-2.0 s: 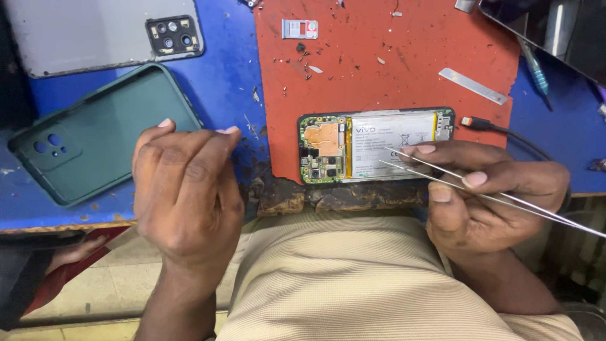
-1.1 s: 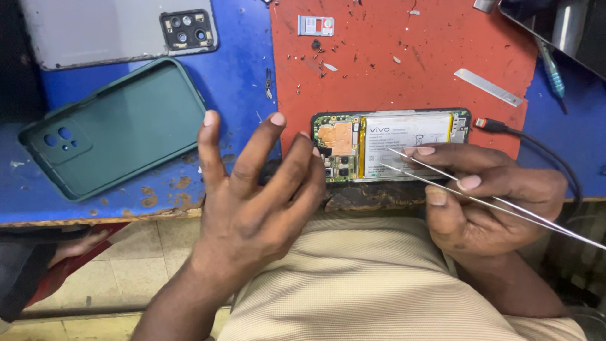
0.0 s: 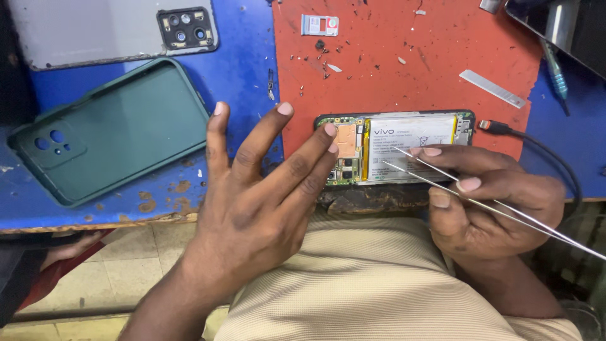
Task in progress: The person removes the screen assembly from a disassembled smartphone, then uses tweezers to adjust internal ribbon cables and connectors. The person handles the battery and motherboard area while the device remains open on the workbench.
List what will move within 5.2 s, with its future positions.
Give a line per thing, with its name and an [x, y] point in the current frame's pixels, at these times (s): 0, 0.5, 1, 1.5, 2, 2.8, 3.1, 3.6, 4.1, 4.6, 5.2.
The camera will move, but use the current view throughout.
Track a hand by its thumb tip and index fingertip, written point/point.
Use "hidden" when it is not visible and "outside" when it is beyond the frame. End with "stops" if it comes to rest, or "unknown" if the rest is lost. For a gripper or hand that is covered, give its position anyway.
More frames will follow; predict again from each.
metal tweezers: [498, 206] [491, 219] [491, 217] [458, 258] [465, 249] [448, 250] [441, 252] [419, 259] [402, 247] [387, 247] [392, 245]
left hand: [308, 184]/[327, 150] [318, 178]/[330, 146] [320, 182]/[326, 151] [324, 181]/[333, 141] [318, 184]/[329, 145] [297, 190]/[308, 152] [295, 191]/[303, 155] [298, 189]/[306, 154] [307, 190]/[315, 150] [308, 189]/[316, 151] [314, 188]/[321, 148]
right hand: [437, 190]/[468, 175] [428, 202]/[462, 184] [429, 196]/[455, 180] [390, 220]/[398, 214] [394, 210]/[415, 205] [374, 218]/[384, 210] [369, 219]/[383, 209] [385, 240]/[390, 222] [367, 230]/[386, 211] [355, 228]/[370, 208] [360, 227]/[374, 208]

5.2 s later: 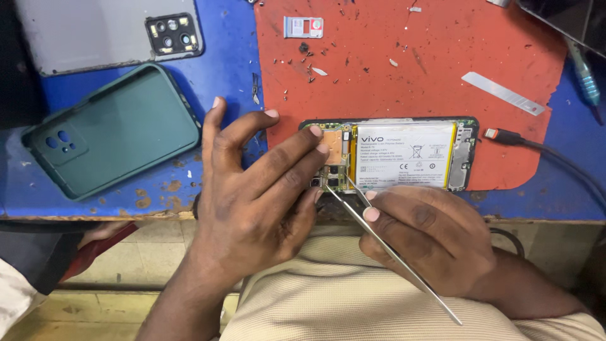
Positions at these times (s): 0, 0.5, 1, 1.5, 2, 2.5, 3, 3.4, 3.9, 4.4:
metal tweezers: [394, 254] [401, 250] [403, 251] [405, 251] [402, 250] [404, 249] [403, 247] [429, 243] [424, 231] [429, 229]
left hand: [315, 189]/[322, 150] [320, 189]/[326, 151] [321, 190]/[327, 152] [321, 188]/[327, 150] [324, 186]/[330, 149] [327, 185]/[331, 149] [327, 186]/[333, 149] [329, 183]/[335, 148] [339, 183]/[345, 145] [336, 195]/[357, 165]
right hand: [362, 232]/[376, 215] [368, 231]/[380, 213] [369, 235]/[381, 213] [369, 235]/[384, 216] [370, 233]/[385, 214] [373, 231]/[387, 212] [372, 228]/[387, 211] [402, 202]/[417, 193] [398, 186]/[422, 201] [406, 183]/[435, 184]

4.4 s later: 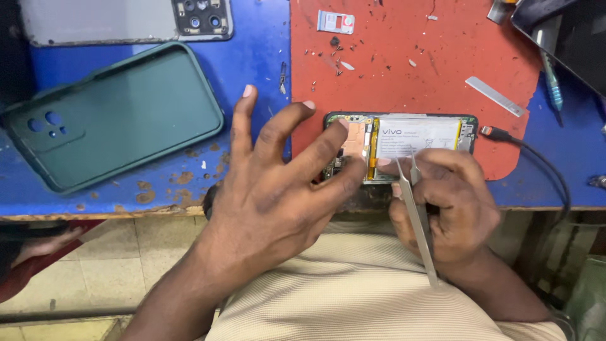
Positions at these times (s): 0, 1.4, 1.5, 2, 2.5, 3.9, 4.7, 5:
metal tweezers: [419, 223] [389, 238] [387, 237] [383, 230] [394, 229] [429, 187] [412, 196] [391, 205]
left hand: [331, 193]/[354, 163] [323, 193]/[343, 147] [323, 194]/[342, 147] [325, 192]/[345, 143] [324, 191]/[336, 154] [325, 192]/[339, 156] stops
right hand: [395, 181]/[424, 180] [370, 204]/[381, 206] [366, 204]/[381, 206] [367, 199]/[378, 199] [378, 204]/[378, 193] [401, 155]/[423, 151] [383, 170]/[394, 152] [380, 175]/[386, 167]

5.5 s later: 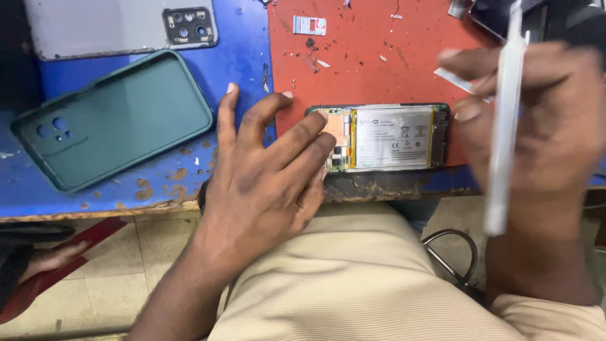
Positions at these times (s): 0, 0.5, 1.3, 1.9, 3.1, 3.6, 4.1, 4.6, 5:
metal tweezers: [506, 118] [425, 28] [420, 28] stops
opened Vivo smartphone with exposed battery: [377, 138] [373, 138] [368, 138] [368, 139] [373, 135] [374, 120] [376, 113] [382, 106] [386, 107]
black charging cable: hidden hidden [453, 138] [452, 136] [578, 174] stops
left hand: [314, 175]/[329, 138] [336, 179]/[333, 119] [319, 181]/[319, 125] [320, 184]/[320, 127] [334, 169]/[321, 112] [346, 141]/[333, 95] [347, 122]/[332, 98] [346, 107]/[330, 95] [340, 110]/[324, 101]
right hand: [457, 99]/[481, 82] [415, 63]/[466, 62] [451, 145]/[454, 129] [448, 143]/[454, 128] [388, 164]/[397, 133] [419, 122]/[410, 104] [417, 110]/[415, 98] [434, 108]/[447, 79] [442, 108]/[454, 73]

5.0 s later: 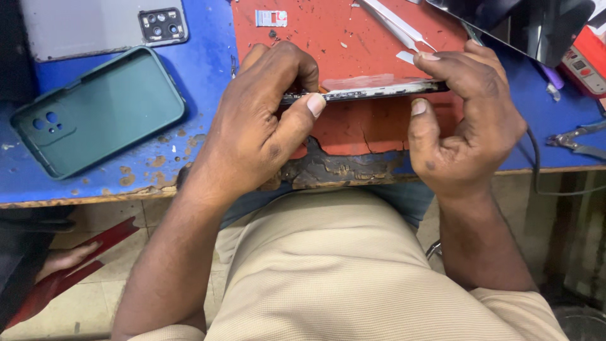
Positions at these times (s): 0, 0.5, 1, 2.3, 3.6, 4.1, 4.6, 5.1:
left hand: [318, 101]/[304, 94] [312, 103]/[300, 97] [306, 103]/[296, 94] [297, 100]/[286, 68] [295, 101]/[285, 68] [299, 97]/[282, 68] [305, 105]/[271, 67] [289, 102]/[274, 73]
right hand: [423, 97]/[428, 60] [439, 116]/[435, 63] [440, 109]/[435, 63] [442, 110]/[434, 65] [435, 104]/[427, 70] [426, 98]/[420, 75] [429, 105]/[425, 66] [417, 101]/[412, 82]

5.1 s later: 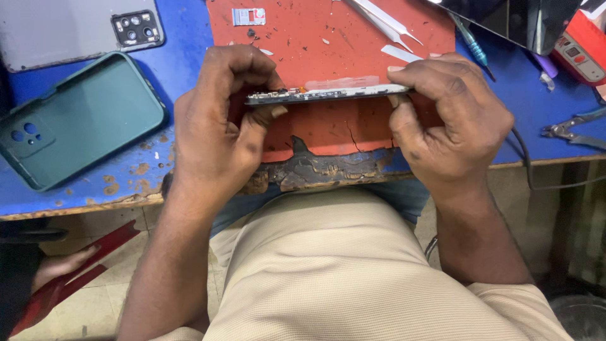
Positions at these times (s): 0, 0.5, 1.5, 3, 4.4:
opened Vivo smartphone with exposed battery: [338, 93] [340, 94] [341, 98] [338, 103] [338, 117]
left hand: [277, 101]/[259, 72] [285, 96]/[257, 70] [283, 103]/[262, 79] [318, 123]/[294, 105] [312, 163]/[298, 123]
right hand: [408, 95]/[402, 76] [406, 88]/[412, 77] [393, 101]/[404, 84] [383, 109]/[389, 92] [364, 132]/[387, 115]

